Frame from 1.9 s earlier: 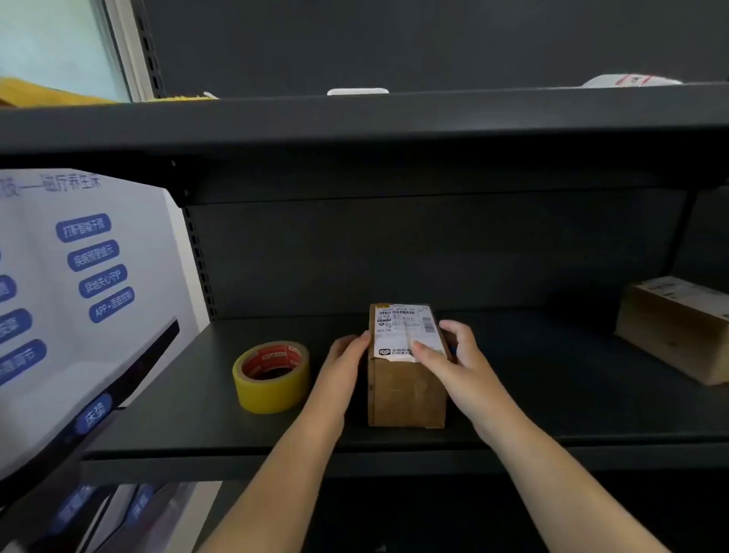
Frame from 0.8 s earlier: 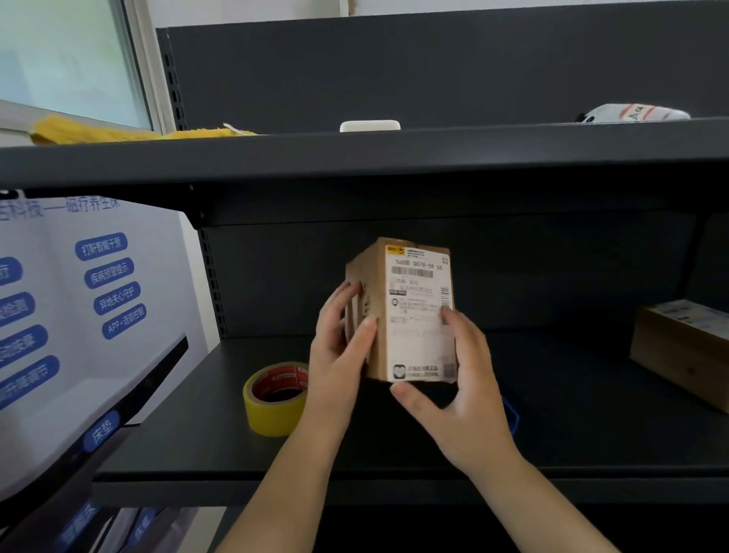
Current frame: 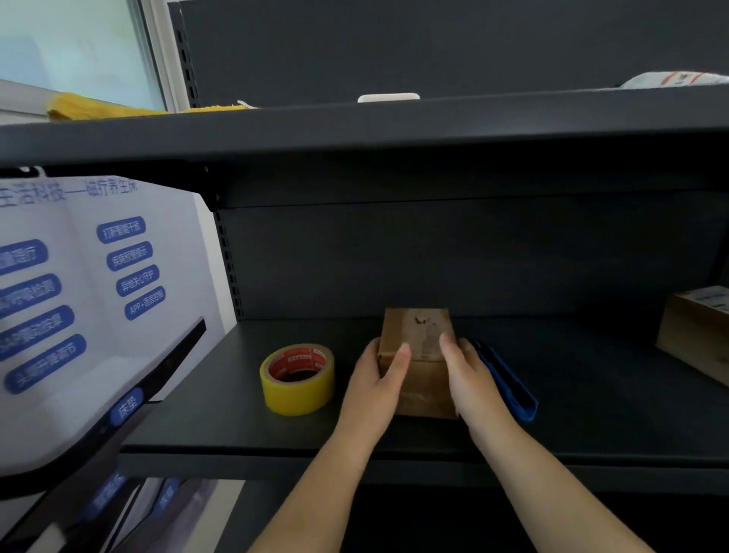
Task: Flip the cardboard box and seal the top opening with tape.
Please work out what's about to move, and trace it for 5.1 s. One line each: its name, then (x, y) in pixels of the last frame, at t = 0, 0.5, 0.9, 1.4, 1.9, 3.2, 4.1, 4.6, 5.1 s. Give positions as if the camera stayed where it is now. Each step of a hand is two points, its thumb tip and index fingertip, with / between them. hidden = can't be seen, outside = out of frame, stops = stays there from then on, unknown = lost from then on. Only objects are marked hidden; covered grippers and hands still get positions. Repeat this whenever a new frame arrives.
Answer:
cardboard box with torn side: (418, 360) (424, 359) (424, 359) (424, 359) (424, 359) (416, 349) (403, 355) (379, 364) (382, 387)
yellow tape roll: (297, 379) (303, 367) (388, 357) (414, 359) (427, 399) (417, 409) (378, 415) (334, 437) (292, 449)
left hand: (412, 343)/(402, 332) (340, 379)/(321, 371) (413, 412)/(382, 405) (452, 403)/(425, 380) (445, 377)/(440, 370) (431, 399)/(433, 384) (395, 408)/(401, 395) (358, 422)/(365, 409) (291, 439)/(323, 410)
right hand: (441, 327)/(450, 330) (498, 337)/(501, 304) (477, 330)/(455, 274) (449, 320)/(437, 310) (445, 245)/(440, 250) (413, 314)/(423, 313) (422, 310)/(404, 311) (410, 373)/(404, 314) (386, 480)/(390, 363)

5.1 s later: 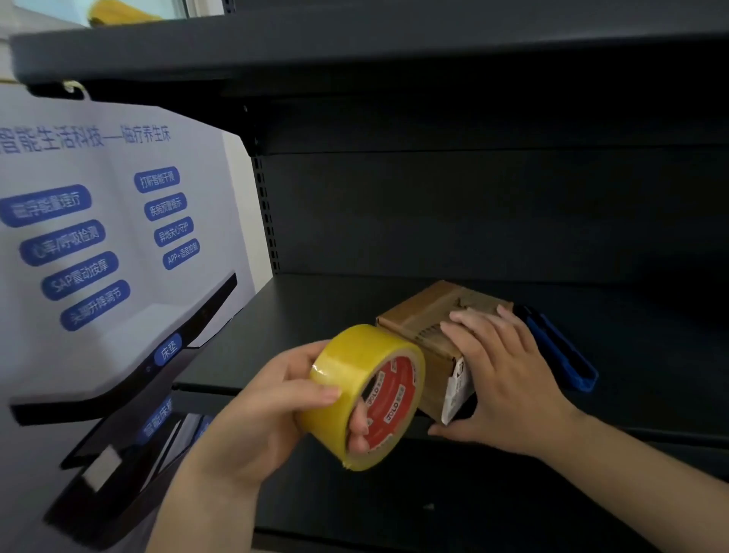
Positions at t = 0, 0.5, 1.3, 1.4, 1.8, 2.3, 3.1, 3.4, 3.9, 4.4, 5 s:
cardboard box with torn side: (442, 342) (454, 286) (479, 284) (480, 290) (459, 327) (442, 350) (496, 310) (499, 295) (477, 317) (464, 295) (468, 281)
yellow tape roll: (364, 396) (405, 355) (452, 377) (460, 379) (416, 391) (366, 413) (429, 372) (443, 389) (441, 397) (459, 369) (469, 367)
left hand: (356, 386)/(384, 360) (420, 341)/(424, 328) (471, 340)/(477, 365) (477, 350)/(487, 372) (436, 359)/(437, 374) (373, 383)/(381, 399) (449, 322)/(449, 355) (459, 343)/(464, 374) (457, 347)/(457, 375) (472, 334)/(473, 344) (499, 329)/(478, 281)
right hand: (431, 436)/(441, 320) (445, 340)/(489, 248) (517, 225)/(497, 269) (517, 230)/(488, 269) (499, 267)/(520, 246) (443, 437)/(443, 324) (495, 282)/(517, 279) (532, 247)/(504, 284) (502, 264)/(509, 242) (437, 269)/(476, 265) (460, 245)/(473, 240)

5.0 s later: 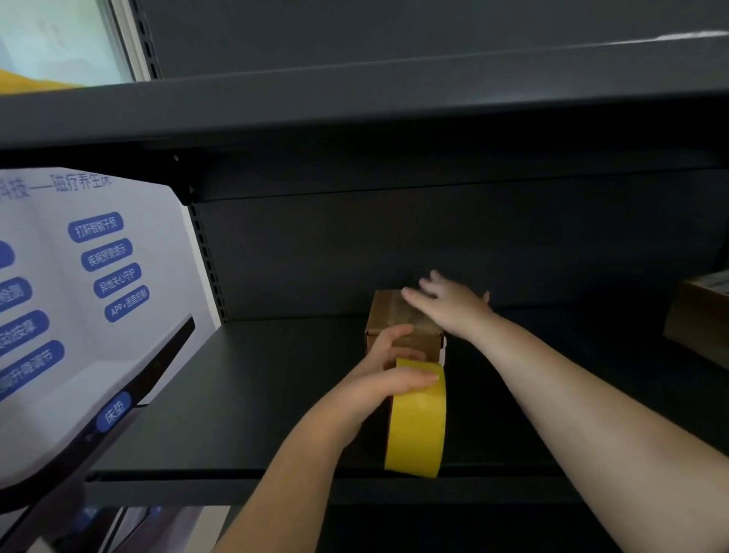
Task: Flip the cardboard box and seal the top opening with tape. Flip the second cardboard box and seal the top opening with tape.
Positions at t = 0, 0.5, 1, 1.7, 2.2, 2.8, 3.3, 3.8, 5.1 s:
cardboard box with torn side: (404, 328) (404, 327) (404, 327) (404, 327) (395, 335) (406, 365) stops
yellow tape roll: (416, 418) (418, 419) (425, 421) (419, 421) (388, 445) (268, 409) (475, 411) outside outside
blue and black cutter: hidden (532, 354) (467, 339) (588, 382) (588, 382) (588, 382) (607, 385) outside outside
cardboard box with small hole: (700, 317) (700, 317) (700, 317) (700, 317) (700, 317) (700, 317) (700, 317) (700, 317) outside
left hand: (439, 377)/(420, 322) (441, 378)/(418, 322) (443, 382)/(418, 325) (437, 376)/(412, 323) (404, 393)/(384, 337) (281, 359)/(252, 327) unknown
right hand: (403, 284)/(419, 276) (512, 359)/(521, 349) (470, 333)/(439, 314) (448, 312)/(436, 287) (386, 340)/(385, 296) (481, 317)/(476, 270) (605, 398)/(598, 369) outside outside

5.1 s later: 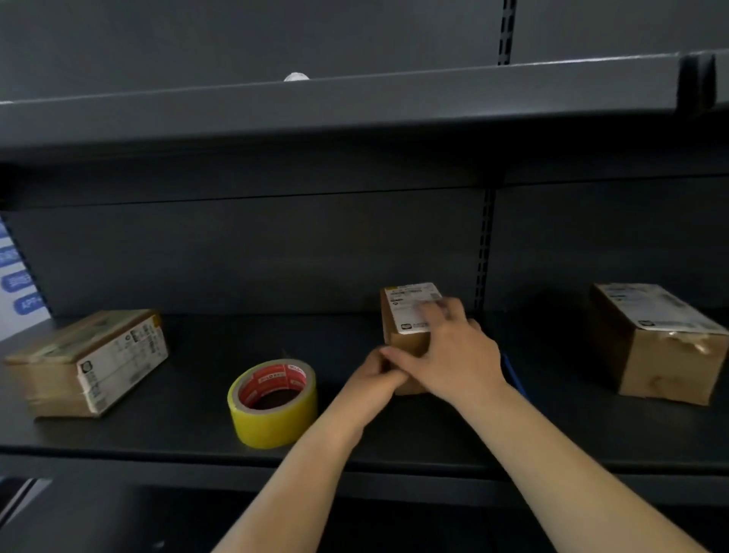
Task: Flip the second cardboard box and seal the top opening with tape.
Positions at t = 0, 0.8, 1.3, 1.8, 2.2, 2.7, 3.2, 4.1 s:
yellow tape roll: (273, 402) (273, 402) (273, 402) (273, 402) (269, 380) (332, 333) (367, 345) (401, 381)
cardboard box with small hole: (415, 333) (446, 272) (417, 278) (416, 343) (408, 352) (416, 368) stops
left hand: (414, 358)/(400, 345) (417, 326)/(413, 290) unknown
right hand: (381, 345)/(420, 295) (424, 354)/(458, 299) (402, 356)/(451, 295) (410, 374)/(458, 313) (407, 383)/(405, 342) (389, 267)/(351, 283) (386, 284)/(384, 291) (399, 273)/(403, 282)

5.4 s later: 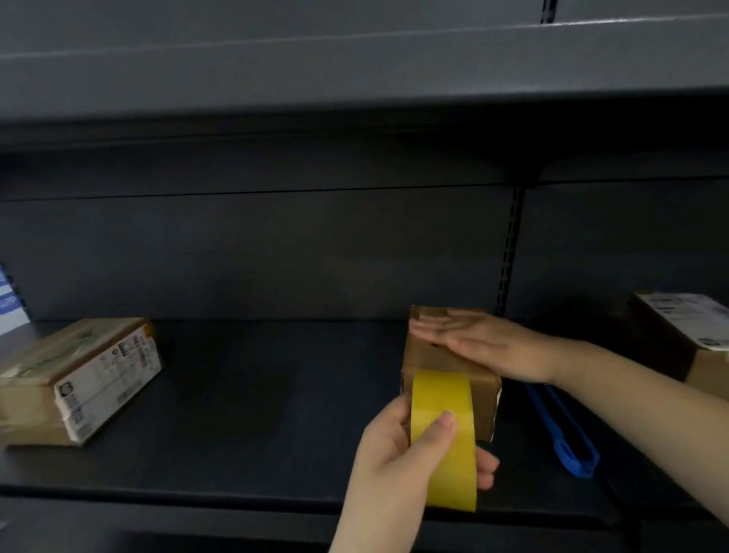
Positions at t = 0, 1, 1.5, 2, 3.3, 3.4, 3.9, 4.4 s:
yellow tape roll: (443, 440) (367, 522) (388, 545) (444, 493) (351, 548) outside (388, 484) (429, 501)
cardboard box with small hole: (451, 367) (457, 438) (467, 439) (476, 387) (431, 431) (432, 441) (443, 379) (446, 353)
left hand: (462, 421)/(469, 407) (376, 521)/(404, 447) (403, 516)/(422, 443) (457, 457)/(471, 444) (372, 525)/(400, 483) (360, 540)/(400, 485) (396, 408)/(427, 440) (439, 431)/(447, 442)
right hand: (440, 335)/(408, 327) outside/(444, 387) (462, 467)/(478, 346) (478, 330)/(483, 302) (445, 551)/(436, 396) (446, 534)/(448, 400) (446, 414)/(469, 317) (473, 280)/(453, 322)

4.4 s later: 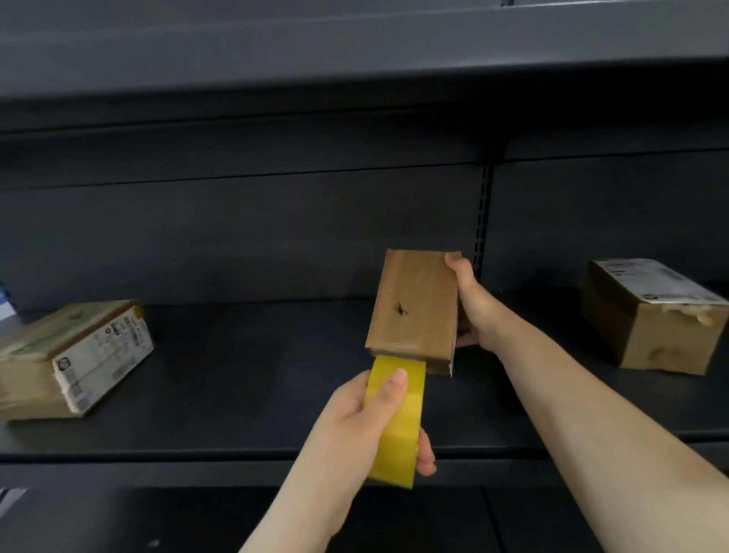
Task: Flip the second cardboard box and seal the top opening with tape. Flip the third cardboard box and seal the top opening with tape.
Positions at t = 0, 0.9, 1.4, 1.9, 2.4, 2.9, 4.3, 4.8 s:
yellow tape roll: (394, 422) (396, 420) (393, 405) (402, 392) (407, 400) (418, 397) (383, 419) (495, 399)
blue and black cutter: (517, 371) (517, 371) (517, 371) (517, 371) (517, 371) (518, 315) (580, 360) (580, 360)
cardboard box with small hole: (415, 310) (402, 340) (404, 331) (405, 323) (405, 313) (405, 313) (400, 313) (387, 322)
left hand: (406, 370)/(417, 387) (390, 365)/(410, 382) (408, 347)/(382, 324) (424, 353)/(427, 325) (417, 349)/(422, 329) (434, 357)/(427, 319) (402, 378)/(400, 314) unknown
right hand: (444, 252)/(429, 292) (377, 297)/(387, 275) (376, 277)/(386, 287) (379, 274)/(388, 285) (469, 296)/(494, 309) (524, 340)/(505, 305) (385, 332)/(378, 285) (365, 348)/(378, 268)

